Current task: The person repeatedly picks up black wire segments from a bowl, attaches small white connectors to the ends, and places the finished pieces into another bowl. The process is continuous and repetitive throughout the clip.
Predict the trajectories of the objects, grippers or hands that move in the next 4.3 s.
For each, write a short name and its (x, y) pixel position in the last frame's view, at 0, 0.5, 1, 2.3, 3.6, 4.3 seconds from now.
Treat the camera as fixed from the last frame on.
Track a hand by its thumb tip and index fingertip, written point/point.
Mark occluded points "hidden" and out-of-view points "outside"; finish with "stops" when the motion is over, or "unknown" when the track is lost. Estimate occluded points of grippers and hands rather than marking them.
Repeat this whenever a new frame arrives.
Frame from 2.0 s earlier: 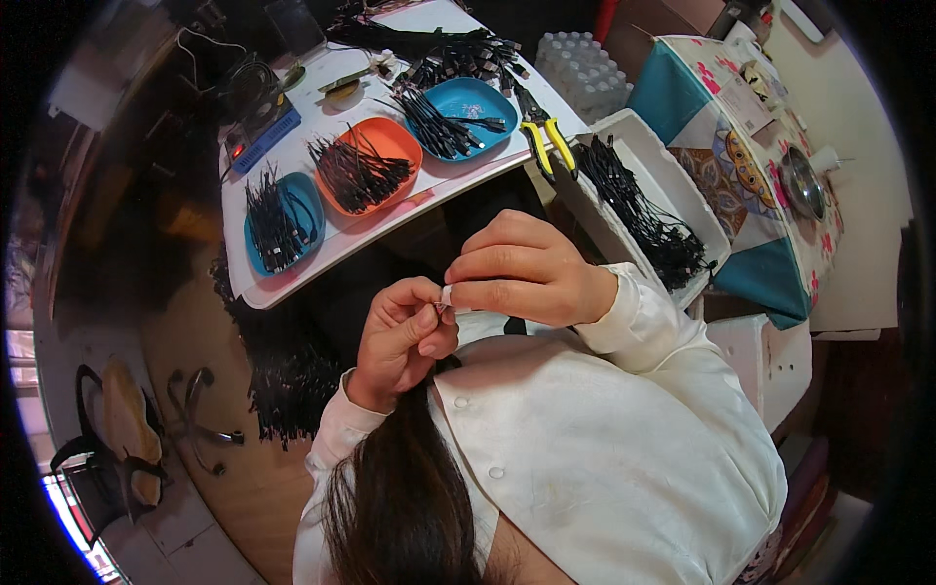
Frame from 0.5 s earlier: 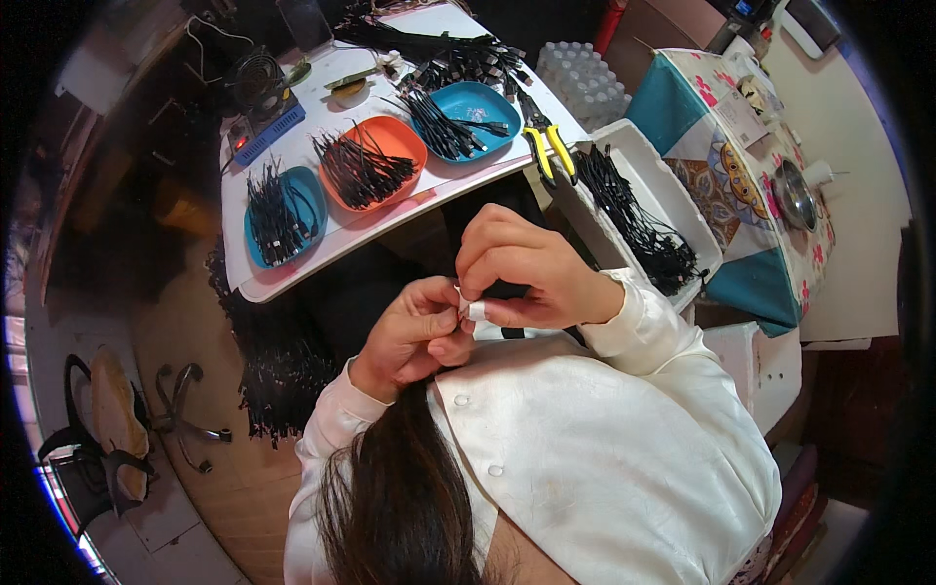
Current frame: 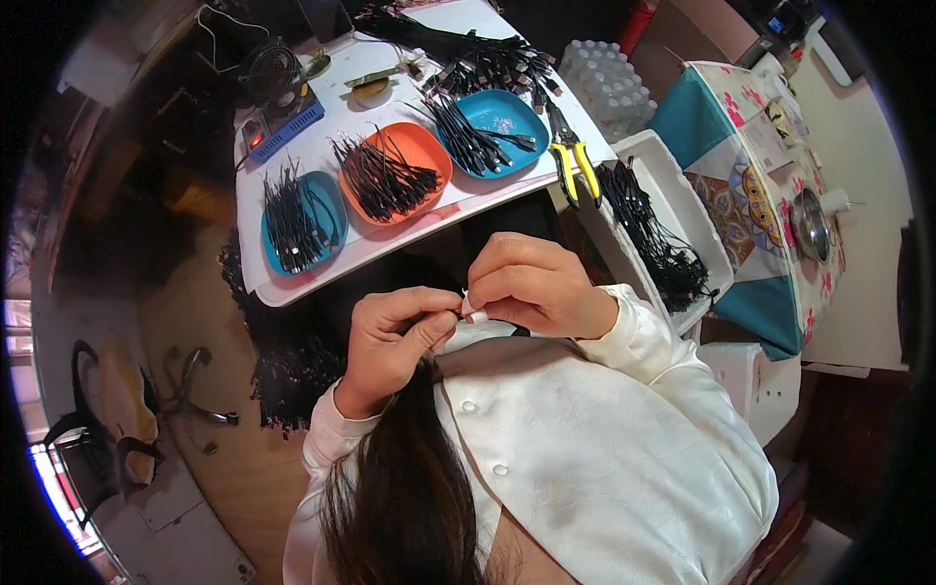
black multi-head cable bundle: (450, 319) (422, 204) (346, 114) (338, 115) (263, 129) (265, 122)
left hand: (454, 319)/(459, 309) (414, 211)/(420, 207) (350, 109)/(346, 112) (339, 113)/(336, 112) (266, 121)/(263, 120) (268, 118)/(262, 122)
right hand: (478, 317)/(474, 301) (456, 207)/(450, 178) (454, 197)/(439, 184) (453, 208)/(437, 197) (444, 225)/(430, 216) (444, 223)/(432, 214)

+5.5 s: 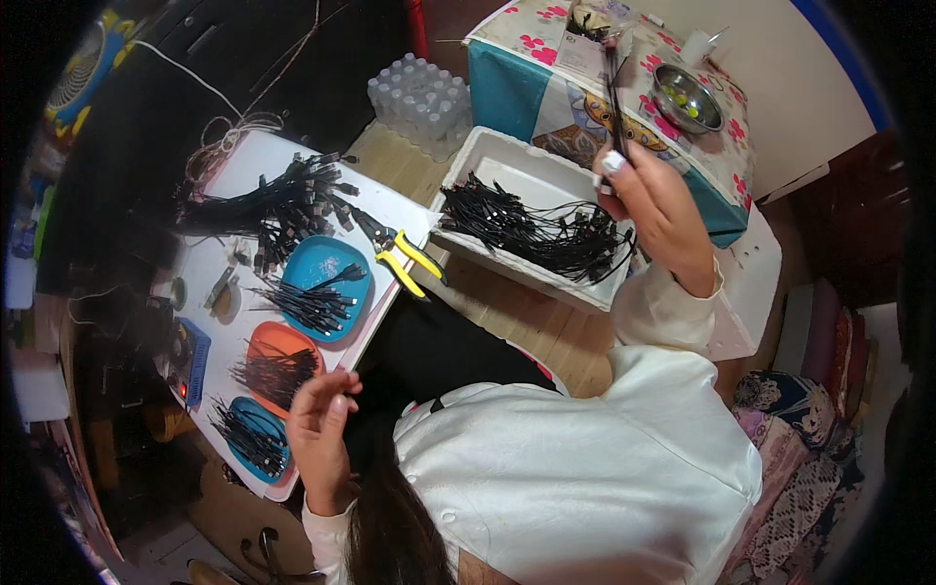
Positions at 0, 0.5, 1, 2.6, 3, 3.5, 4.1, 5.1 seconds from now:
black multi-head cable bundle: (616, 110) (503, 213) hidden hidden hidden hidden hidden hidden
short black wire segment: hidden hidden (239, 424) (284, 449) (264, 443) (284, 408) (284, 405) (314, 412)
short black wire segment: hidden hidden hidden (301, 429) (312, 435) (288, 407) (285, 404) (315, 412)
left hand: (344, 396)/(341, 372) (295, 447)/(293, 440) (246, 413)/(244, 420) (281, 454)/(279, 439) (261, 443)/(259, 434) (275, 409)/(275, 398) (277, 405)/(283, 399) (324, 414)/(324, 401)
right hand: (612, 163)/(603, 182) (491, 194)/(501, 192) (287, 354)/(295, 343) (265, 437)/(266, 436) (275, 419)/(284, 432) (290, 418)/(308, 421) (294, 398)/(283, 388) (303, 400)/(305, 404)

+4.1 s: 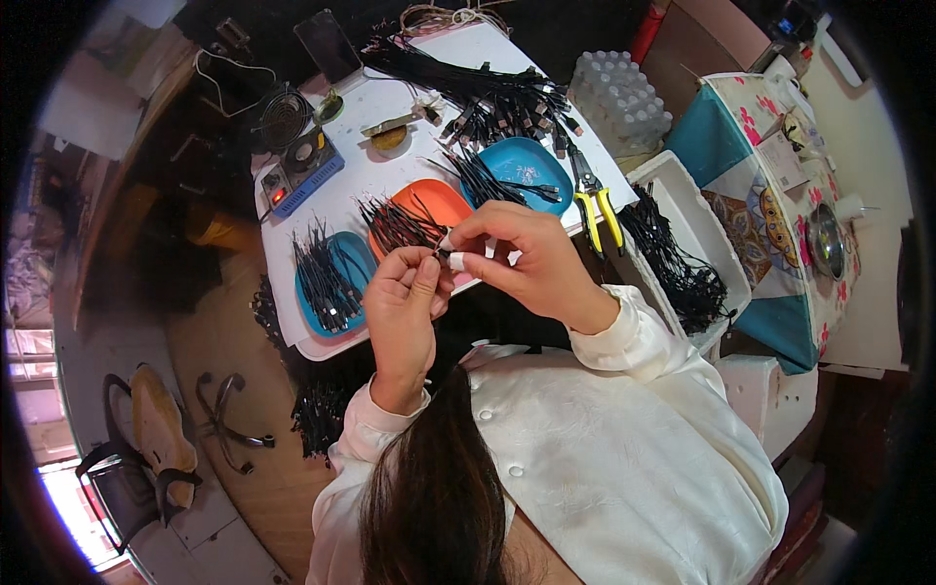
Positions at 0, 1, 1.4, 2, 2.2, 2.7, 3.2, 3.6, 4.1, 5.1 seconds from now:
short black wire segment: (440, 260) (466, 286) (440, 255) (431, 225) (447, 239) (451, 257) (457, 275) (462, 275) (436, 257) (395, 291)
short black wire segment: (443, 260) (467, 286) (442, 255) (434, 228) (448, 242) (453, 259) (459, 275) (463, 275) (437, 257) (399, 294)
short black wire segment: hidden hidden (491, 182) (474, 195) (454, 239) (454, 260) (459, 275) (463, 275) (437, 257) (401, 294)
left hand: (429, 257)/(435, 255) (469, 294)/(473, 282) (438, 262)/(452, 256) (422, 215)/(436, 205) (433, 220)/(444, 203) (444, 254)/(451, 236) (446, 275)/(461, 262) (460, 283)/(477, 277) (434, 261)/(444, 260) (358, 243)/(369, 233)
right hand: (463, 259)/(460, 243) (474, 267)/(468, 272) (489, 177)/(493, 176) (482, 193)/(491, 183) (466, 247)/(475, 230) (464, 231)/(458, 225) (470, 242)/(452, 242) (478, 258)/(463, 257) (475, 145)/(470, 141) (460, 34)/(468, 27)

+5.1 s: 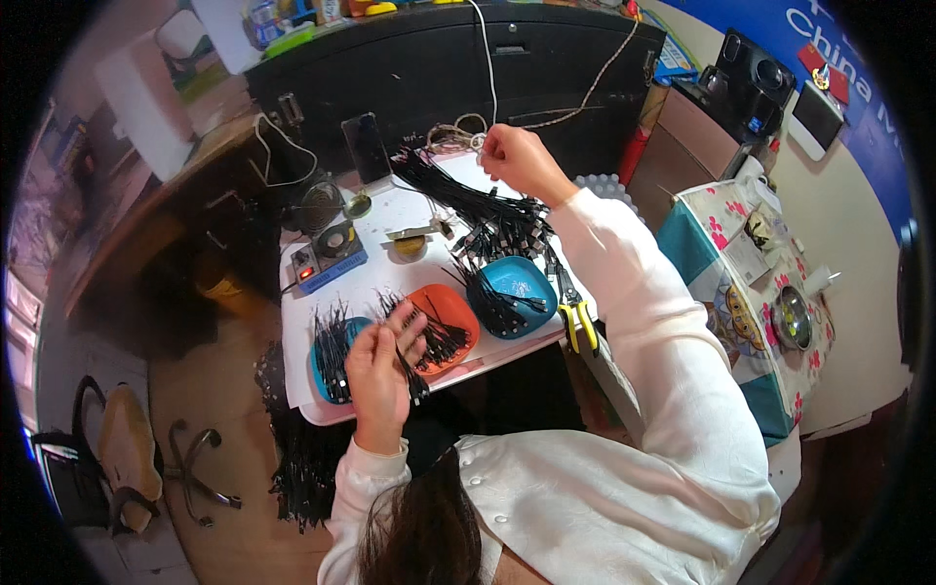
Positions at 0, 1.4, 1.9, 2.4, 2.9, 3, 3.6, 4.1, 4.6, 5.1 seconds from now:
short black wire segment: (407, 369) (447, 424) (471, 450) (473, 438) (465, 430) (468, 433) (482, 455) (483, 445) (477, 450) (475, 460)
short black wire segment: (409, 371) (448, 424) (472, 449) (474, 438) (466, 430) (469, 433) (483, 455) (484, 445) (478, 450) (476, 460)
long black USB cable: (487, 173) (493, 507) (490, 508) (479, 490) (478, 483) (476, 487) (485, 459) (501, 480) (476, 497) (471, 499)
left hand: (382, 324)/(392, 318) (444, 428)/(451, 408) (465, 450)/(476, 434) (471, 441)/(480, 432) (471, 430)/(476, 424) (473, 435)/(478, 430) (478, 456)/(486, 452) (480, 452)/(482, 445) (477, 458)/(473, 449) (473, 466)/(478, 460)
right hand: (480, 164)/(487, 158) (459, 413)/(457, 405) (477, 435)/(461, 429) (476, 426)/(463, 419) (473, 426)/(489, 414) (479, 415)/(498, 408) (504, 450)/(499, 443) (498, 439)/(498, 443) (496, 447)/(496, 438) (503, 460)/(494, 453)

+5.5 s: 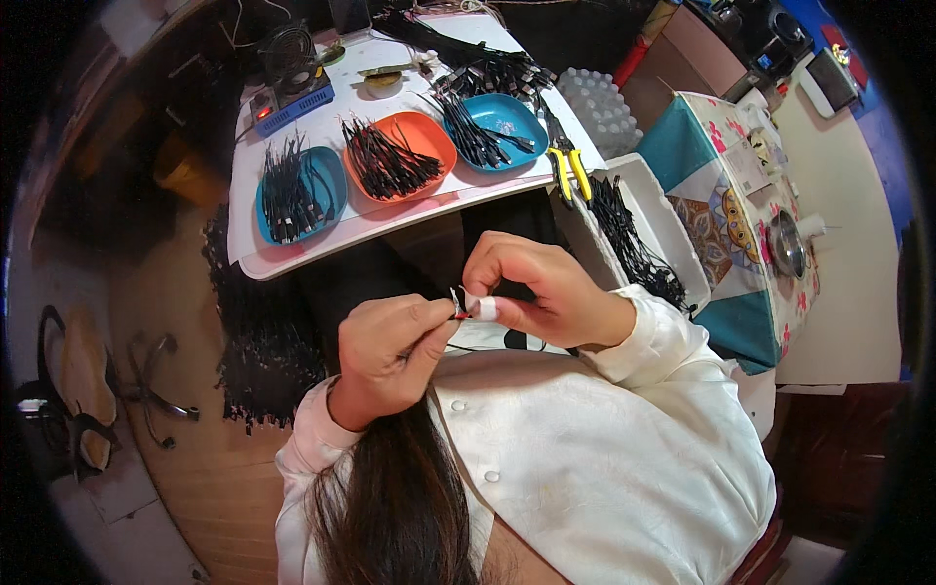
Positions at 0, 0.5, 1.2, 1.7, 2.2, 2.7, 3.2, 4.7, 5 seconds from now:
short black wire segment: (453, 313) (448, 319) (450, 316) (434, 312) (444, 313) (445, 315) (444, 240) (355, 79) (357, 88)
short black wire segment: (455, 313) (449, 319) (452, 317) (436, 312) (445, 313) (447, 315) (445, 240) (356, 79) (357, 88)
long black USB cable: (461, 347) (454, 355) (450, 352) (447, 359) (452, 346) (448, 330) (445, 247) (351, 81) (354, 88)
left hand: (449, 324)/(449, 312) (439, 326)/(443, 312) (442, 320)/(449, 307) (421, 314)/(437, 301) (439, 317)/(442, 306) (420, 316)/(442, 305) (442, 249)/(441, 230) (358, 83)/(354, 80) (359, 88)/(354, 87)
right hand: (478, 322)/(473, 290) (483, 301)/(483, 288) (476, 306)/(470, 291) (469, 302)/(461, 281) (469, 314)/(466, 298) (462, 313)/(456, 297) (467, 238)/(470, 217) (483, 140)/(480, 126) (475, 171)/(471, 154)

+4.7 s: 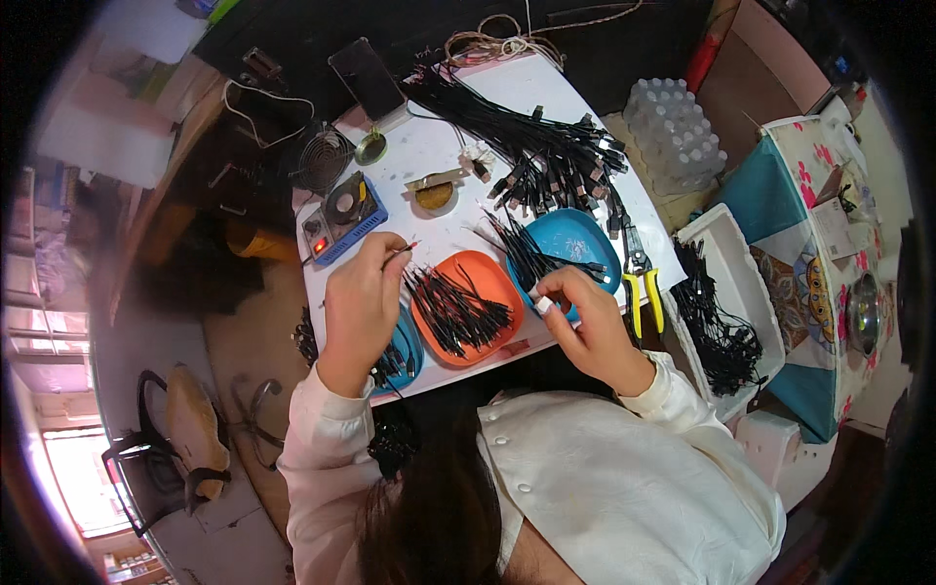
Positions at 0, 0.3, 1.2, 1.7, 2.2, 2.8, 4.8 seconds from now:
short black wire segment: (398, 252) (407, 212) (420, 205) (424, 205) (346, 212) (332, 212) hidden
short black wire segment: (399, 252) (407, 212) (420, 205) (424, 205) (346, 212) (332, 212) hidden
long black USB cable: (395, 254) (404, 213) (418, 206) (422, 206) (343, 215) (329, 214) hidden
left hand: (403, 257)/(398, 250) (409, 214)/(405, 210) (418, 208)/(420, 199) (423, 207)/(425, 197) (347, 209)/(342, 209) (332, 211)/(327, 212) (374, 318)/(369, 318)
right hand: (547, 308)/(543, 292) (542, 322)/(538, 305) (540, 321)/(532, 305) (541, 322)/(533, 307) (545, 325)/(537, 309) (530, 333)/(525, 319) (589, 308)/(587, 299)

